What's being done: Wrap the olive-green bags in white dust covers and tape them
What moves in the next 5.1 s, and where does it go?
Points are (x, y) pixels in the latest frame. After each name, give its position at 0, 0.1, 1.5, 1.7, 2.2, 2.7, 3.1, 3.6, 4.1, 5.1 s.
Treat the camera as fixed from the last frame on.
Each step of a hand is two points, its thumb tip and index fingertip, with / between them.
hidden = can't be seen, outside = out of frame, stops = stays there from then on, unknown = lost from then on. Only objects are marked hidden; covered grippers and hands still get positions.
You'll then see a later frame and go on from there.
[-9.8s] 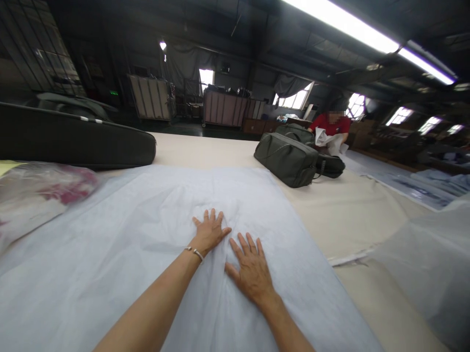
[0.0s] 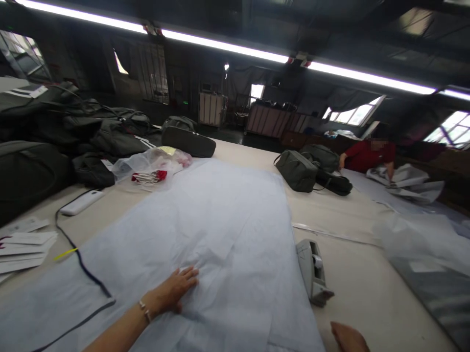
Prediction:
white dust cover: (202, 249) (207, 248) (209, 240) (214, 241) (213, 242) (193, 258) (177, 273) (162, 275) (164, 276) (170, 270)
left hand: (173, 311)/(199, 283) (174, 311)/(199, 284) (173, 319)/(200, 282) (176, 315)/(200, 281) (206, 270)/(221, 250) outside/(167, 318) outside outside outside outside

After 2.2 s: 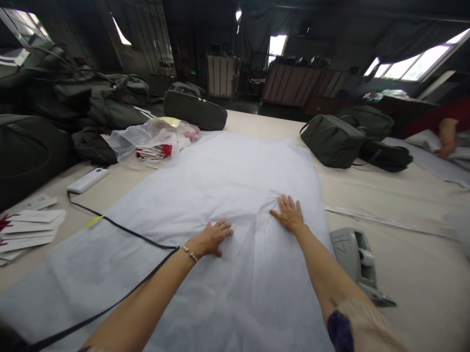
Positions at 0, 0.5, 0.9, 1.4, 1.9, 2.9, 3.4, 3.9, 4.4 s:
white dust cover: (224, 225) (199, 247) (181, 264) (158, 270) (163, 269) (172, 261) (178, 255) (177, 253) (183, 248)
left hand: (217, 256)/(233, 234) outside/(170, 317) outside outside outside outside outside outside/(162, 346) (147, 348)/(164, 308)
right hand: (272, 209)/(278, 197) outside/(251, 342) outside outside outside (193, 349)/(202, 315) (188, 351)/(196, 324) outside/(194, 328) outside/(199, 324)

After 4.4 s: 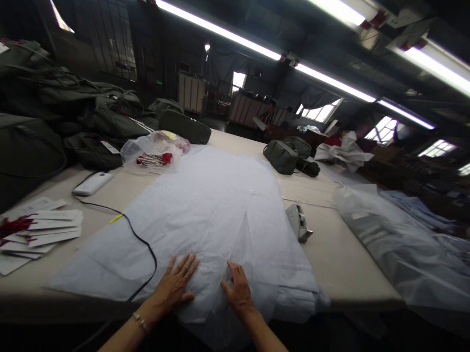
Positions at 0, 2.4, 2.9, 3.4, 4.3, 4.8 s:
white dust cover: (206, 225) hidden (226, 228) (230, 227) (215, 228) (209, 230)
right hand: (227, 283)/(227, 262) (307, 222)/(306, 226) (318, 230)/(320, 233) (306, 250)/(307, 252) (210, 301)/(214, 292) (210, 301)/(216, 295)

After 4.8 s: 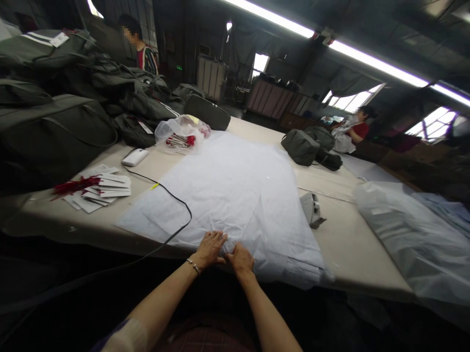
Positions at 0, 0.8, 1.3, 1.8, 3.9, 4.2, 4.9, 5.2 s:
white dust cover: (228, 203) (227, 199) (225, 200) (226, 200) (240, 203) (247, 205) (234, 208) (233, 208)
left hand: (222, 262)/(227, 237) (225, 255)/(226, 237) (229, 260)/(229, 236) (224, 255)/(229, 237) (212, 249)/(222, 236) (215, 251)/(217, 240) (222, 267)/(221, 271) (222, 274)/(219, 272)
right hand: (227, 256)/(232, 253) (225, 259)/(233, 255) (227, 246)/(230, 254) (249, 255)/(248, 259) unknown

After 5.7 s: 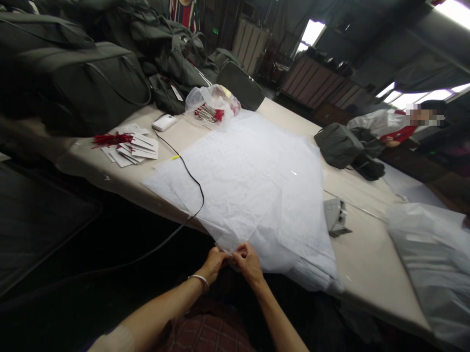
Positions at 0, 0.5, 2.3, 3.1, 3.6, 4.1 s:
white dust cover: (248, 191) (247, 188) (257, 190) (258, 190) (260, 192) (264, 190)
left hand: (233, 257)/(231, 248) (232, 247)/(229, 244) (247, 211)/(247, 207) (244, 210)/(246, 207) (249, 215)/(249, 208) (253, 212)/(248, 207)

